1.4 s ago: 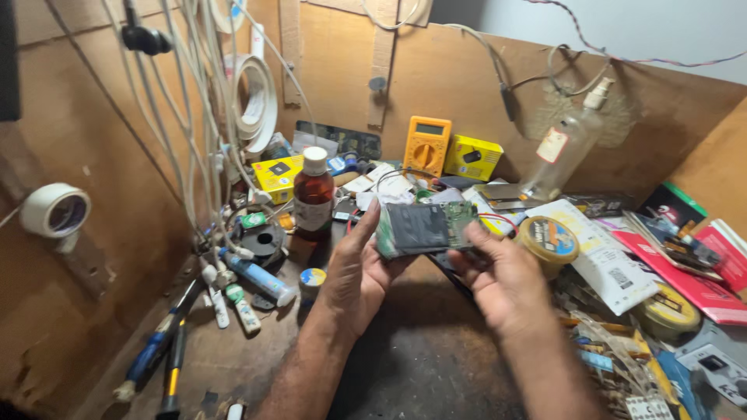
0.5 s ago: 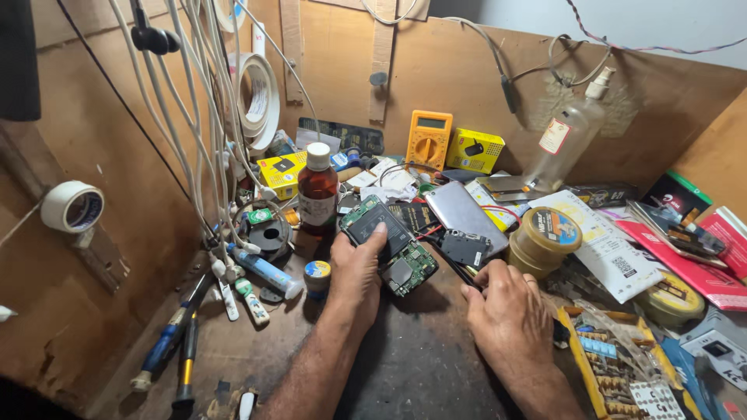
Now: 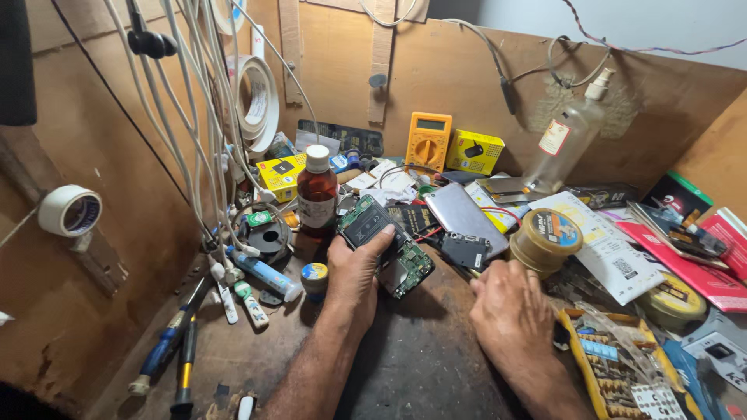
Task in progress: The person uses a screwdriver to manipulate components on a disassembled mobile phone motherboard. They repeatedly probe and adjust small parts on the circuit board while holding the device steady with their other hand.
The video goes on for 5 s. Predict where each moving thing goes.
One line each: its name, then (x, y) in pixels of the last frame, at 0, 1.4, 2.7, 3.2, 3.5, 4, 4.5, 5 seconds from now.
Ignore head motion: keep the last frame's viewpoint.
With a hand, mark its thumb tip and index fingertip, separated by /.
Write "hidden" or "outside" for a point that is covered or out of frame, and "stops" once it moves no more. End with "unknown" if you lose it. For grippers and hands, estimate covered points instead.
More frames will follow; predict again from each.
thin black tweezers-like tool: (469, 274) (490, 226) (493, 226) (493, 228) (492, 230) (490, 233) (485, 236) (485, 239)
right hand: (477, 284)/(491, 287) (459, 231)/(462, 220) (457, 231)/(460, 221) (456, 232)/(457, 222) (456, 229)/(456, 221) (456, 231)/(456, 224) stops

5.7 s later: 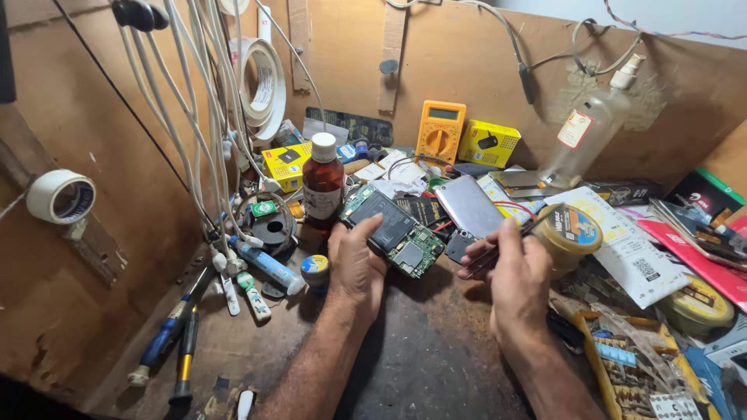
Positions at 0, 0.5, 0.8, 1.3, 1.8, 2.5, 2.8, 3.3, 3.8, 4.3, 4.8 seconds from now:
opened phone with green circuit board and black battery: (392, 230) (386, 223) (391, 220) (400, 224) (433, 241) (426, 271) (418, 276) (417, 278) (419, 281) (423, 285) (419, 279)
thin black tweezers-like tool: (511, 238) (464, 259) (451, 262) hidden hidden hidden hidden hidden hidden hidden hidden
left hand: (375, 215)/(372, 204) (363, 208)/(367, 194) (364, 205)/(370, 191) (372, 202)/(380, 188) (413, 233)/(412, 223) (413, 229)/(424, 233) (412, 231)/(417, 236) (412, 234)/(414, 236) (412, 238)/(410, 235) (418, 242)/(417, 239) (411, 238)/(409, 236)
right hand: (514, 222)/(493, 239) (459, 253)/(471, 262) (465, 232)/(459, 241) (444, 237)/(442, 251) (473, 222)/(464, 233) (450, 234)/(451, 220) (439, 236)/(439, 222) (443, 235)/(437, 227) (420, 228)/(417, 224) (423, 228)/(417, 226) (440, 237)/(433, 231)

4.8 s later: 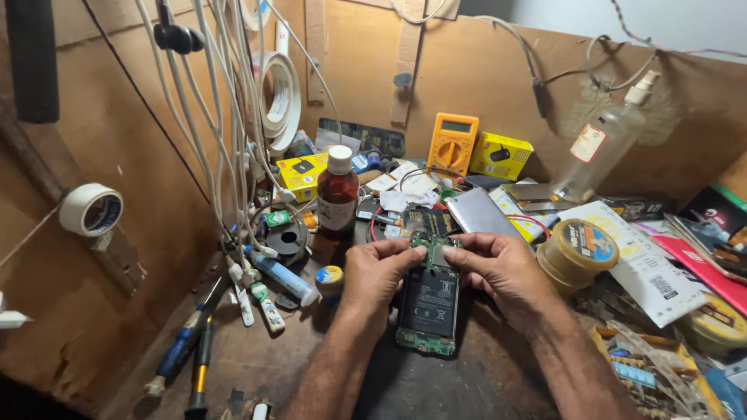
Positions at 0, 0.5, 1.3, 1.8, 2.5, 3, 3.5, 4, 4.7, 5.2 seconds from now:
right hand: (451, 252)/(444, 245) (446, 251)/(439, 245) (454, 234)/(449, 223) (451, 246)/(446, 230) (448, 262)/(441, 242) (446, 265)/(436, 241) (457, 248)/(450, 232) (441, 241)/(440, 239) stops

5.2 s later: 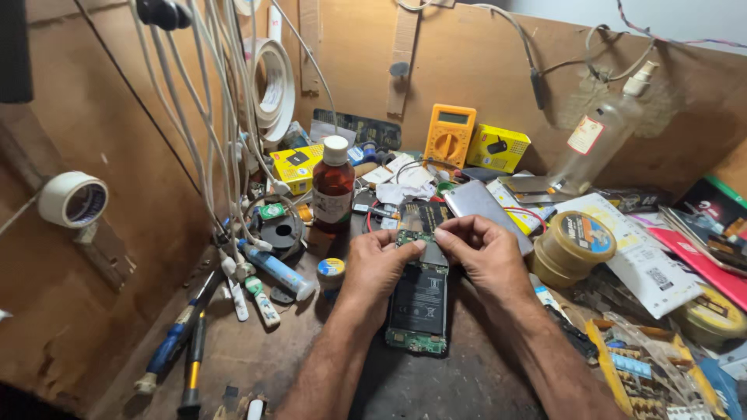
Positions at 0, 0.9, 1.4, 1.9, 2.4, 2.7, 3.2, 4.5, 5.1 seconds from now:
opened phone with green circuit board and black battery: (419, 292) (417, 281) stops
left hand: (422, 245)/(422, 239) (409, 234)/(409, 233) (407, 232)/(405, 234) (408, 228)/(405, 233) (405, 232)/(404, 235) (399, 225)/(406, 238) (397, 235)/(411, 231) stops
right hand: (440, 235)/(441, 232) (442, 265)/(441, 247) (434, 266)/(430, 248) (437, 263)/(431, 247) (433, 269)/(426, 253) (439, 266)/(433, 249) (437, 268)/(431, 247) (423, 278)/(412, 248) (441, 272)/(428, 255)

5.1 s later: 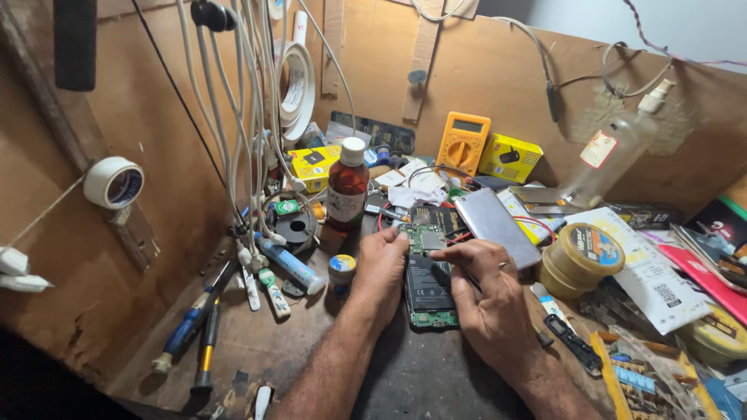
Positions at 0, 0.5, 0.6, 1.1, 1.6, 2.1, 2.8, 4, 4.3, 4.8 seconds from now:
opened phone with green circuit board and black battery: (428, 276) (428, 276) (427, 276) (424, 277) (426, 277) (436, 276) (439, 277) (430, 289) (429, 292) (430, 284)
thin black tweezers-like tool: hidden hidden hidden hidden hidden hidden hidden (471, 271) (470, 273) (511, 232)
left hand: (408, 234)/(423, 232) (409, 234)/(424, 238) (409, 233)/(425, 235) (409, 236)/(425, 236) (411, 239)/(424, 232) (425, 248)/(429, 227) (429, 244)/(434, 227) (434, 245)/(411, 227) (428, 247)/(415, 234) (421, 237)/(405, 223)
right hand: (455, 272)/(444, 255) (448, 273)/(435, 252) (447, 274)/(435, 251) (438, 280)/(425, 249) (444, 273)/(433, 250) (470, 257)/(469, 236) (474, 254)/(468, 247) (479, 289)/(502, 292) (481, 286)/(498, 288) (499, 246)/(495, 229)

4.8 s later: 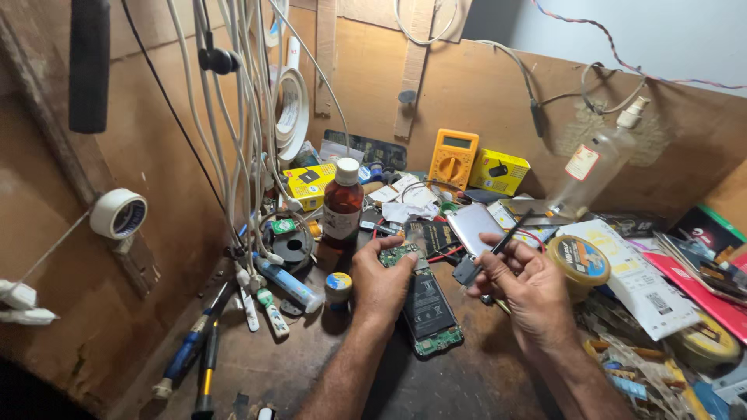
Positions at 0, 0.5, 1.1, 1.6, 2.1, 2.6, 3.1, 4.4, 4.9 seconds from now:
thin black tweezers-like tool: (500, 246) (492, 265) (491, 271) (487, 271) (486, 271) stops
left hand: (413, 254)/(398, 240) (408, 250)/(399, 237) (410, 250)/(402, 237) (410, 250)/(402, 237) (411, 249)/(402, 237) (411, 249)/(402, 237) (412, 250)/(402, 238) (422, 266)/(401, 239) (422, 265)/(402, 239)
right hand: (488, 261)/(484, 244) (467, 265)/(471, 258) (461, 269)/(464, 259) (458, 267)/(458, 262) (456, 269)/(457, 264) stops

